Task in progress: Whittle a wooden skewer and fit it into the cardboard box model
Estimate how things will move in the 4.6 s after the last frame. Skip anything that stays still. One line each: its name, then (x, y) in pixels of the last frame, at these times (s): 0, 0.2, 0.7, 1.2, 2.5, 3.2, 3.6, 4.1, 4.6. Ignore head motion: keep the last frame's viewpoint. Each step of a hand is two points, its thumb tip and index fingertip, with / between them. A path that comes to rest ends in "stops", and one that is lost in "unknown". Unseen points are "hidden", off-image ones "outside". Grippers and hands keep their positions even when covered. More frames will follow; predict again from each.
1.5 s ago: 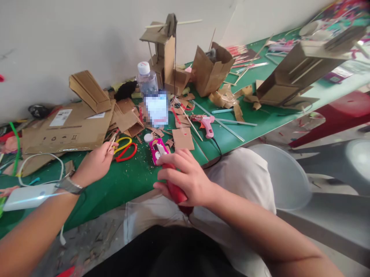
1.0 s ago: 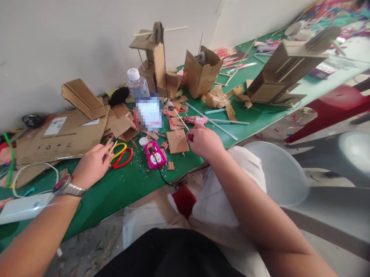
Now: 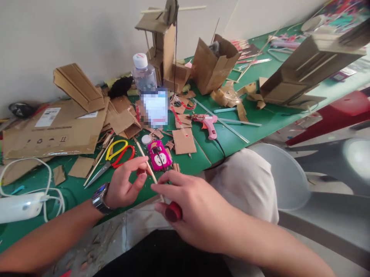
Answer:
red utility knife: (172, 209) (161, 221) (165, 205) (156, 182) (149, 200) (152, 204) (152, 204) (153, 203) (150, 200)
wooden skewer: (149, 168) (128, 170) (130, 210) (126, 204) (134, 215) (135, 215) (136, 214) (136, 214) (136, 219)
left hand: (145, 176)/(147, 159) (146, 182)/(152, 178) (147, 203)/(141, 209) (146, 199)/(136, 206) (152, 218)/(143, 224) (153, 218)/(148, 224) (152, 217)/(149, 223) (153, 217)/(150, 221) (151, 219)/(143, 227)
right hand: (159, 204)/(154, 197) (151, 215)/(146, 206) (137, 229)/(149, 203) (155, 191)/(153, 188) (143, 205)/(143, 207) (144, 210)/(145, 208) (146, 209)/(146, 208) (145, 209)/(146, 206) (143, 203)/(144, 203)

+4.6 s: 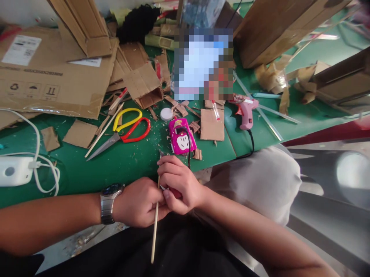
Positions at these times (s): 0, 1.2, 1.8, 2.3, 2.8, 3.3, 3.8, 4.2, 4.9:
red utility knife: (174, 191) (179, 190) (195, 199) (188, 201) (187, 207) (190, 203) (182, 203) stops
left hand: (170, 207)/(159, 213) (172, 214)/(165, 213) (169, 197)/(167, 202) (171, 201)/(168, 202) (172, 213)/(166, 207) (172, 212)/(168, 206) (175, 215)/(173, 206) (175, 216)/(170, 207) (175, 215)/(169, 211)
right hand: (166, 193)/(166, 193) (171, 196)/(170, 195) (190, 208)/(185, 206) (182, 209)/(178, 206) (180, 217)/(176, 212) (183, 213)/(179, 209) (175, 212)/(172, 208) (175, 215)/(173, 210) (173, 212)/(174, 209)

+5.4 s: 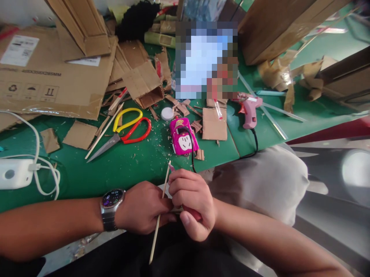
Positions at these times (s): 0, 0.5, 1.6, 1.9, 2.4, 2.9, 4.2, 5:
right hand: (181, 218)/(178, 214) (176, 216)/(177, 214) (183, 220)/(183, 218) (175, 216)/(176, 213) (183, 219)/(181, 217) (177, 211)/(177, 208) (182, 217)/(181, 214) (181, 209)/(181, 208)

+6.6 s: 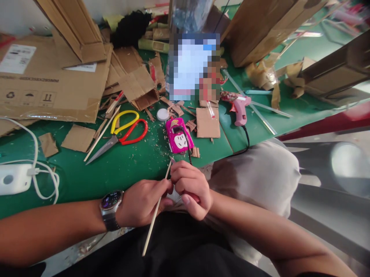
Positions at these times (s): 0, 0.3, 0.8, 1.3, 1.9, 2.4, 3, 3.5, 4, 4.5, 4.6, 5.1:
red utility knife: (190, 195) (189, 195) (192, 195) (192, 198) (186, 196) (188, 198) (181, 196) (184, 202) (185, 194) (192, 203) (191, 203) (184, 201)
wooden skewer: (158, 206) (160, 202) (153, 202) (152, 203) (150, 204) (150, 205) (150, 205) (151, 205) stops
left hand: (172, 199)/(170, 196) (171, 194)/(169, 195) (170, 198)/(161, 199) (164, 191)/(166, 193) (160, 195)/(161, 200) (160, 197)/(159, 201) (159, 195)/(159, 200) (162, 199)/(159, 201) (158, 196)/(158, 201) stops
right hand: (184, 199)/(181, 199) (181, 198)/(179, 198) (185, 200)/(182, 200) (186, 204)/(182, 203) (178, 201)/(177, 201) (179, 203)/(180, 205) (174, 200)/(174, 200) (176, 209)/(177, 207) (178, 199)/(178, 200) (184, 209)/(183, 207) (183, 209)/(182, 208) (176, 207)/(177, 205)

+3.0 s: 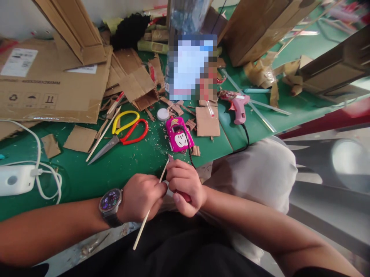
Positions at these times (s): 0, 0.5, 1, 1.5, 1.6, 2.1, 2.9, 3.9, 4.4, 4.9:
red utility knife: (183, 193) (186, 199) (186, 191) (193, 200) (192, 200) (186, 198) (190, 198) (185, 195) stops
right hand: (175, 198)/(176, 197) (177, 206)/(178, 205) (179, 197)/(180, 197) (186, 206)/(185, 204) (185, 206)/(184, 205) (178, 204)/(178, 202) (184, 205)/(182, 203) (179, 200)/(178, 199) stops

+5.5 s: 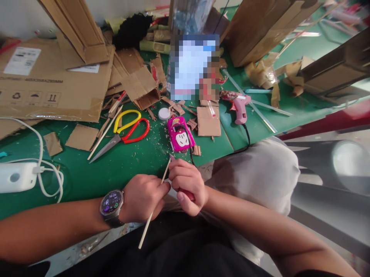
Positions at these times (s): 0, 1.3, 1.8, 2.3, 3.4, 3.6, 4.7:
red utility knife: (185, 192) (191, 194) (186, 196) (193, 198) (185, 196) (194, 200) (190, 195)
left hand: (161, 193)/(164, 196) (162, 192)/(162, 195) (163, 191)/(163, 195) (165, 188)/(168, 189) (163, 191)/(163, 195) (162, 190)/(163, 195) (163, 190)/(165, 193)
right hand: (179, 197)/(179, 195) (184, 199)/(183, 199) (180, 199)/(180, 197) (187, 205)/(185, 203) (180, 200)/(179, 199) (186, 205)/(185, 205) (184, 202)/(182, 200)

